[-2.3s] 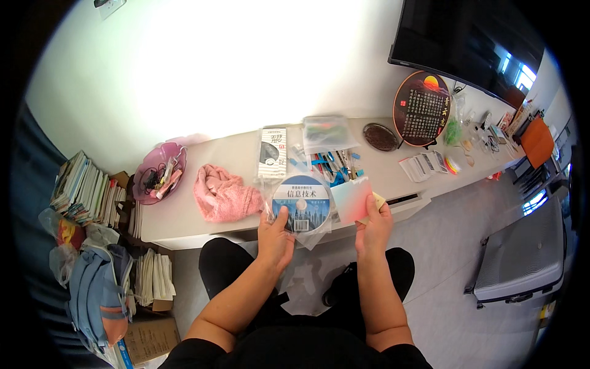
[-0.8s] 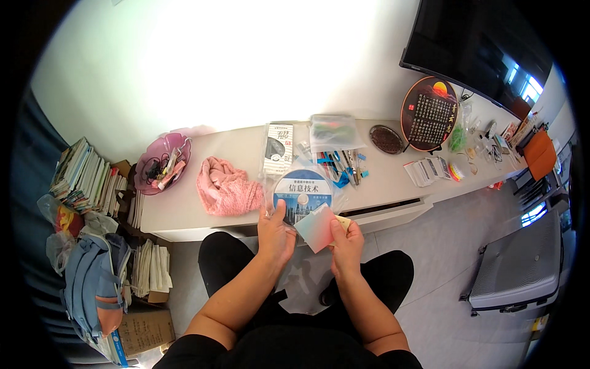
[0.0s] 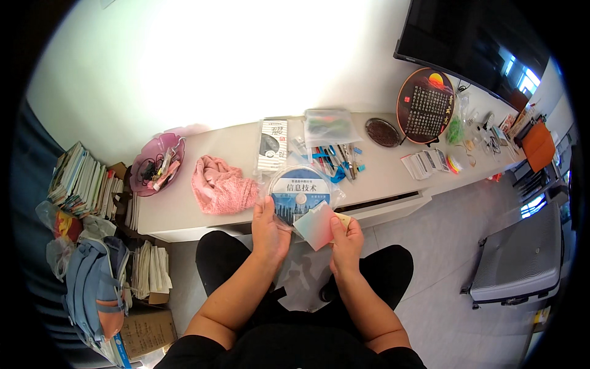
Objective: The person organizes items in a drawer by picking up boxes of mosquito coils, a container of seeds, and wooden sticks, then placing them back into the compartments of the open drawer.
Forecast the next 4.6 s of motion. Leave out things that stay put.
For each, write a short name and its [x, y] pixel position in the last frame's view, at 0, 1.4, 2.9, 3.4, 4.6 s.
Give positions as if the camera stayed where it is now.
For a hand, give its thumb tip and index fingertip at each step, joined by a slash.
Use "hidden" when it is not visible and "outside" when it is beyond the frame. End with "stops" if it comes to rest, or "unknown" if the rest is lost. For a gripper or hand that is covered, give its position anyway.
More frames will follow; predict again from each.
blue CD in clear sleeve: [301, 197] [299, 194] [309, 202] [313, 200] [345, 253]
pink and yellow sticky note pads: [319, 226] [365, 210] [323, 208] [318, 217] [348, 260]
left hand: [268, 198]/[275, 190] [266, 190]/[270, 181] [280, 201]/[283, 200] [303, 211]/[297, 198] [333, 255]/[335, 248]
right hand: [335, 218]/[334, 217] [378, 207]/[374, 202] [339, 197]/[338, 197] [329, 206]/[341, 201] [374, 256]/[362, 245]

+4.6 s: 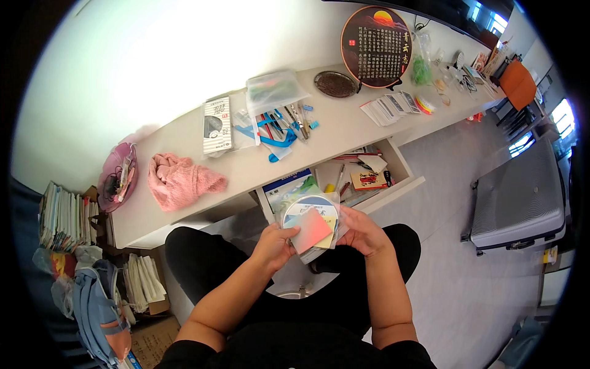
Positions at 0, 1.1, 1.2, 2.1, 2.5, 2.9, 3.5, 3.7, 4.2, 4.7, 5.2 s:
pink and yellow sticky note pads: [311, 230] [296, 191] stops
white striped plastic packet: [218, 125] [218, 125] [218, 125] [218, 125] [216, 124] [177, 136] [233, 161] [284, 187] [271, 184] [253, 182] [254, 181]
left hand: [299, 226]/[301, 217] [288, 213]/[277, 206] [286, 216]/[279, 207] [216, 161]/[214, 154] [215, 156]/[210, 150] [201, 142]/[200, 132] [226, 175]/[253, 157] [261, 181]/[260, 163] [276, 196]/[277, 183] [279, 204]/[268, 173] [267, 211]/[275, 182]
right hand: [341, 220]/[328, 209] [315, 185]/[323, 172] [313, 199]/[317, 187] [242, 200]/[241, 196] [224, 142]/[240, 133] [206, 176]/[205, 159] [242, 161]/[252, 141] [284, 168]/[279, 158] [297, 191]/[299, 180] [278, 184]/[274, 182] [271, 163]/[272, 151]

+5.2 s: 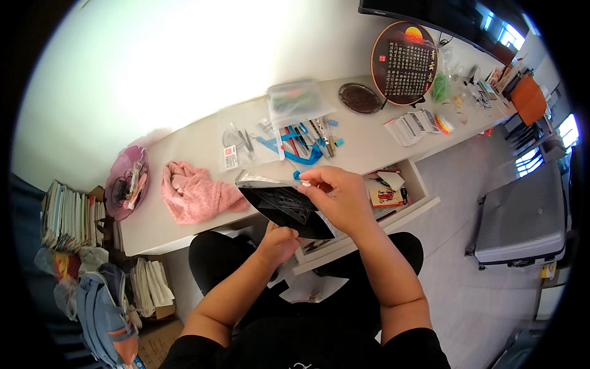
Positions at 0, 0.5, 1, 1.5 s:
white striped plastic packet: [284, 205] [301, 211] [338, 199] [345, 209]
left hand: [294, 234]/[302, 203] [278, 199]/[274, 170] [324, 206]/[323, 202] [331, 217]/[331, 214]
right hand: [305, 189]/[306, 177] [319, 202]/[315, 196] [377, 207]/[375, 206] [386, 205]/[378, 198]

